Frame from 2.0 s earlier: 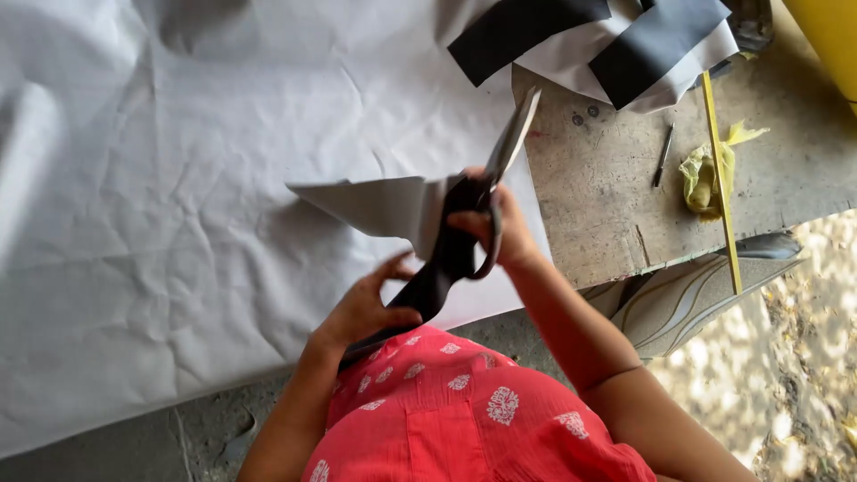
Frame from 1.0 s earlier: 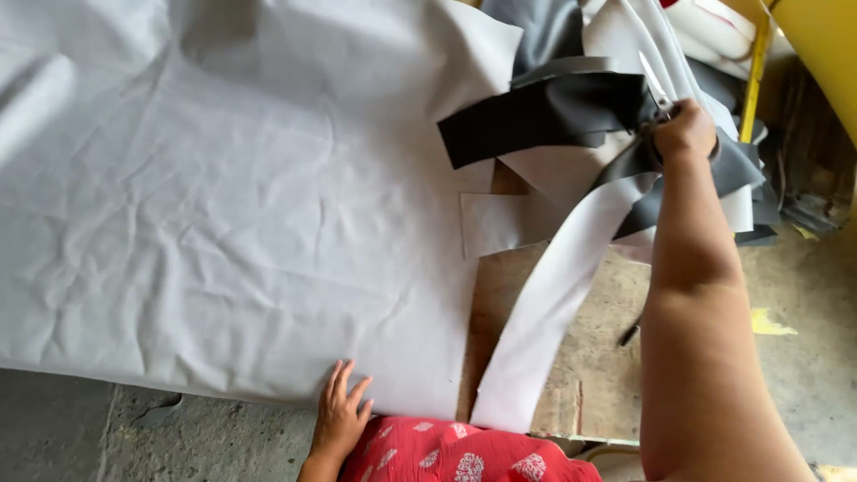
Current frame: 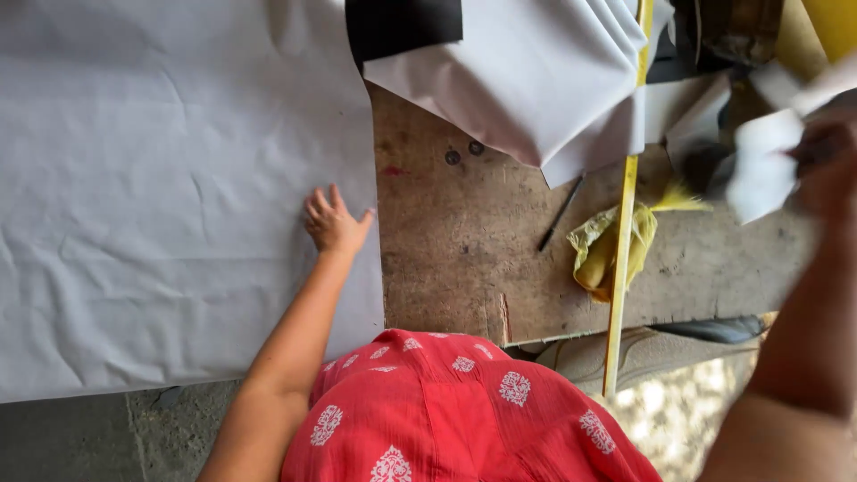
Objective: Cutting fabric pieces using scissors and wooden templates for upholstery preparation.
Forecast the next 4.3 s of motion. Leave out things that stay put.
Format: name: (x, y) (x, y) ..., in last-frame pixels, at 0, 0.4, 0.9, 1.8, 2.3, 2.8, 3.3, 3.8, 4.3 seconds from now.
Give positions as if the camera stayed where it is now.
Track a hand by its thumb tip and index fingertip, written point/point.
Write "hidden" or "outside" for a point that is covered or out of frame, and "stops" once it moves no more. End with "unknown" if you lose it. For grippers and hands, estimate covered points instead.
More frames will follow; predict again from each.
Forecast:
large scissors with dark handles: (559, 164) (571, 221) (580, 260) outside (260, 61) (209, 168) (167, 257) (153, 302) (123, 283)
large light grey fabric sheet: (174, 174) (145, 189) (146, 237) (45, 182) (96, 165) (198, 139) (90, 201) (46, 234) outside
long grey and black fabric strip: (617, 185) (694, 187) (694, 187) hidden hidden hidden hidden hidden hidden
dark fabric offcut: (727, 106) (779, 131) hidden hidden hidden hidden hidden hidden hidden
black pen: (560, 214) (561, 233) (561, 271) hidden hidden hidden (237, 273) hidden hidden
left hand: (366, 215)/(331, 187) (354, 210)/(338, 194) (403, 105)/(405, 99) (86, 267)/(41, 259) (110, 240)/(60, 229) (186, 211)/(174, 198) outside outside outside

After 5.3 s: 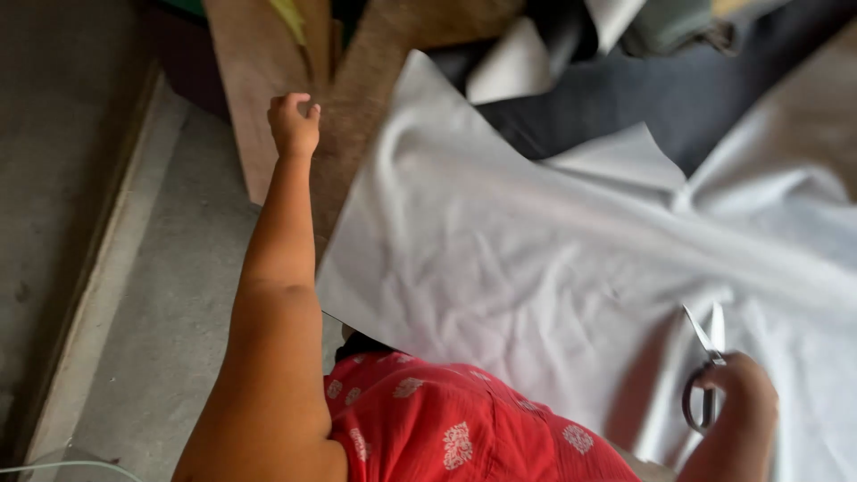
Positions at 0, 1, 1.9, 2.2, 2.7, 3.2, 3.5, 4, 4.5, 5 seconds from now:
large scissors with dark handles: (714, 356) hidden (711, 380) stops
black pen: hidden hidden hidden hidden hidden hidden hidden (756, 389) (769, 440) (745, 376)
plywood template with rounded corner: (316, 40) (262, 80) (192, 310) (208, 324) (206, 339) (265, 360) (358, 288) (491, 321) (517, 307) (515, 265)
small yellow foam scrap: (288, 19) (288, 19) (221, 277) (267, 294) stops
left hand: (315, 101)/(309, 94) (235, 33)/outside (231, 344)/(222, 338) (251, 366)/(246, 349) (234, 368)/(263, 371) (186, 371)/(201, 345) (338, 364)/(333, 368) (418, 373)/(416, 358) (389, 382)/(384, 366) (435, 360)/(422, 344)
right hand: (703, 386)/(725, 374) (428, 190)/(456, 175) (205, 303)/(214, 274) (240, 331)/(253, 348) (242, 351)/(254, 348) (433, 460)/(439, 450) (723, 419)/(724, 389) (744, 386)/(756, 376) (760, 377)/(784, 368) (754, 396)/(774, 395)

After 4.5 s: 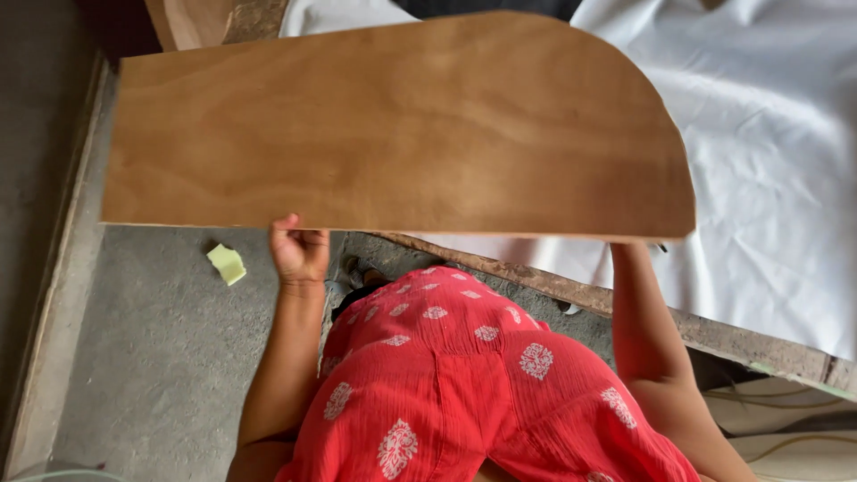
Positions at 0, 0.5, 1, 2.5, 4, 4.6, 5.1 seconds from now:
black pen: (662, 246) (633, 195) outside (391, 72) (95, 96) (458, 151) outside
plywood template with rounded corner: (402, 134) (375, 72) (497, 161) (526, 160) stops
plywood template with rounded corner: (194, 21) (194, 21) (194, 21) outside outside outside (564, 79)
left hand: (294, 213)/(289, 201) (318, 162)/(305, 150) (477, 215)/(470, 216) outside (85, 98)/(40, 70) (71, 29)/(106, 29) (282, 110)/(287, 120)
right hand: (644, 191)/(661, 178) (642, 210)/(658, 204) (826, 294)/(826, 298) (391, 77)/(399, 78) (124, 88)/(123, 75) unknown

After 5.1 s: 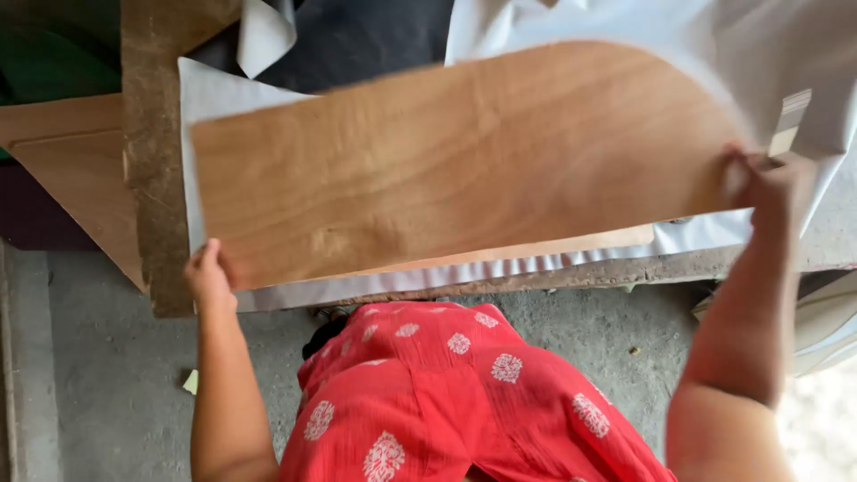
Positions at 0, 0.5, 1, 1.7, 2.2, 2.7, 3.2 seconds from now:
black pen: (783, 134) (675, 198) (676, 220) (676, 221) (675, 218) (677, 216) (669, 220)
plywood template with rounded corner: (462, 163) (446, 209) (453, 212) (444, 213) (445, 207) (448, 203) (448, 211)
left hand: (208, 240)/(216, 247) (257, 252)/(240, 250) (267, 259)/(257, 259) (256, 257)/(248, 257) (257, 259)/(250, 257) (253, 254)/(254, 257) (261, 233)/(252, 236)
right hand: (727, 144)/(742, 170) (657, 210)/(674, 220) (648, 233)/(661, 264) (652, 237)/(658, 247) (649, 233)/(657, 237) (652, 230)/(658, 237) (654, 230)/(659, 249)

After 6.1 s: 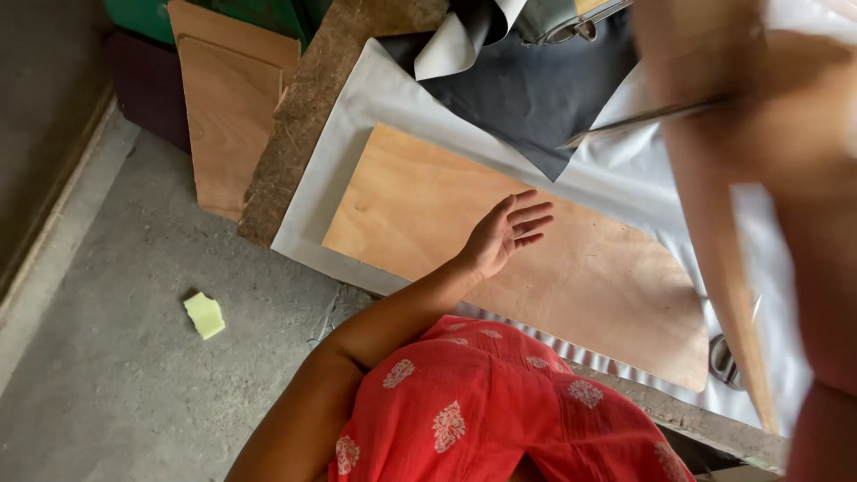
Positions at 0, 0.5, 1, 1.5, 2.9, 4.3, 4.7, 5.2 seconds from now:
black pen: hidden (458, 193) (663, 293) (592, 278) (599, 274) (711, 346) (678, 338) (679, 308)
plywood template with rounded corner: hidden (525, 248) (526, 254) (535, 258) (530, 256) (524, 261) (492, 263) (484, 265)
left hand: (511, 194)/(534, 190) (429, 236)/(438, 236) (437, 286)/(426, 300) (357, 201)/(339, 194) (356, 202)/(333, 215) (350, 202)/(332, 224) (307, 215)/(286, 227) (265, 231)/(244, 245)

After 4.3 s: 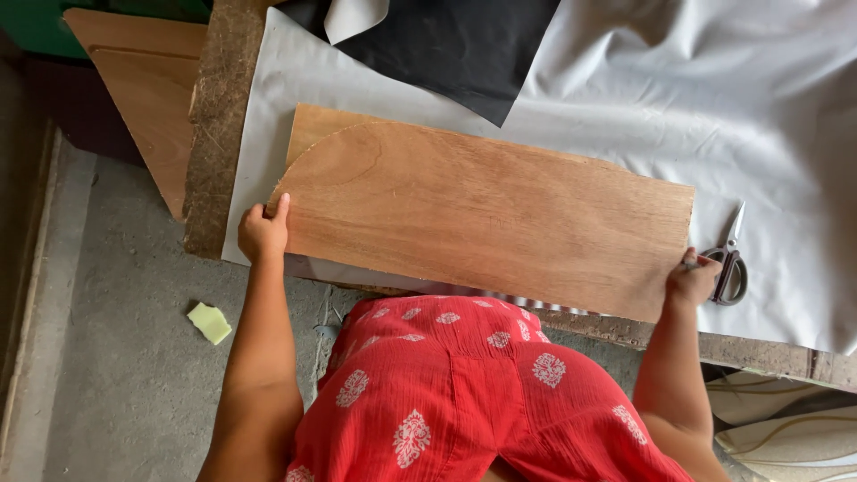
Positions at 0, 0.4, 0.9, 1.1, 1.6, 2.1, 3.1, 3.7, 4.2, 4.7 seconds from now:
black pen: (692, 266) (656, 265) (651, 235) (646, 230) (555, 168) (503, 194) (523, 197) (546, 200) (578, 239) (650, 252)
plywood template with rounded corner: (485, 217) (451, 225) (440, 231) (428, 223) (312, 218) (172, 287) (203, 226) (287, 5) outside outside
left hand: (284, 195)/(275, 220) (245, 217)/(229, 233) (203, 244)/(189, 261) (238, 244)/(222, 270) (226, 278)/(241, 276) (110, 387)/(132, 372) (135, 323)/(153, 293) (193, 65)/(221, 74) outside/(344, 21) (280, 137)/(268, 137)
right hand: (695, 244)/(700, 257) (651, 244)/(668, 255) (652, 209)/(655, 218) (641, 205)/(646, 217) (540, 138)/(526, 144) (483, 193)/(481, 195) (500, 190)/(496, 190) (524, 193)/(518, 194) (560, 213)/(558, 208) (654, 218)/(641, 227)

